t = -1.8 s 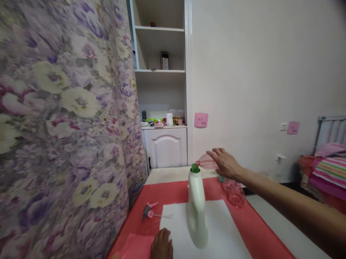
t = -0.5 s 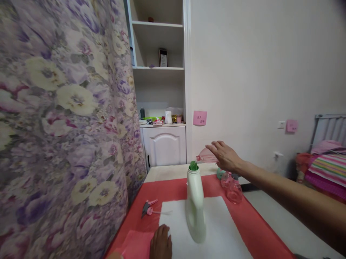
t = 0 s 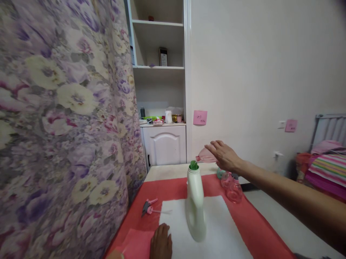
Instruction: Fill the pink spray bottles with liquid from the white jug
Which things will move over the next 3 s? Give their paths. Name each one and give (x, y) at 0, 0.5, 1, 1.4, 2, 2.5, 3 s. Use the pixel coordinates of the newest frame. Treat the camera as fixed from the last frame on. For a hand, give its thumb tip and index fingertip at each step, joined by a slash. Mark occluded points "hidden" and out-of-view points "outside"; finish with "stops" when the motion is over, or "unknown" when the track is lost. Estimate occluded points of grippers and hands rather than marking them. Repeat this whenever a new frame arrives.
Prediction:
clear pink spray bottle: (208, 155) (207, 155) (206, 155) (204, 155) (201, 157) stops
right hand: (219, 159)/(206, 147) (219, 158)/(204, 147) (217, 156)/(202, 148) (215, 155)/(199, 149) (202, 155)/(194, 153) stops

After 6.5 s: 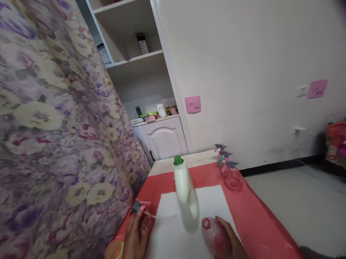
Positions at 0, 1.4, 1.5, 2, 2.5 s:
clear pink spray bottle: (215, 237) (216, 244) (216, 244) stops
grey and pink trigger spray head: (138, 208) (194, 229) (192, 227) stops
left hand: (143, 214)/(142, 211) (206, 239)/(203, 231) stops
right hand: (217, 241)/(217, 220) outside/(221, 227) outside/(221, 228) outside/(223, 230) outside/(224, 233)

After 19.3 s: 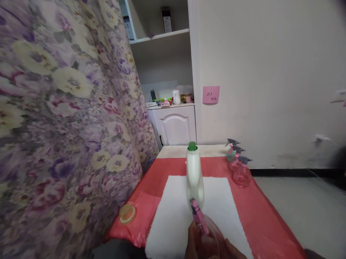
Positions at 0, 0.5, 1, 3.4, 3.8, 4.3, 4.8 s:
clear pink spray bottle: hidden (167, 191) (158, 161) (160, 157) stops
grey and pink trigger spray head: hidden (157, 176) (156, 151) (158, 146) stops

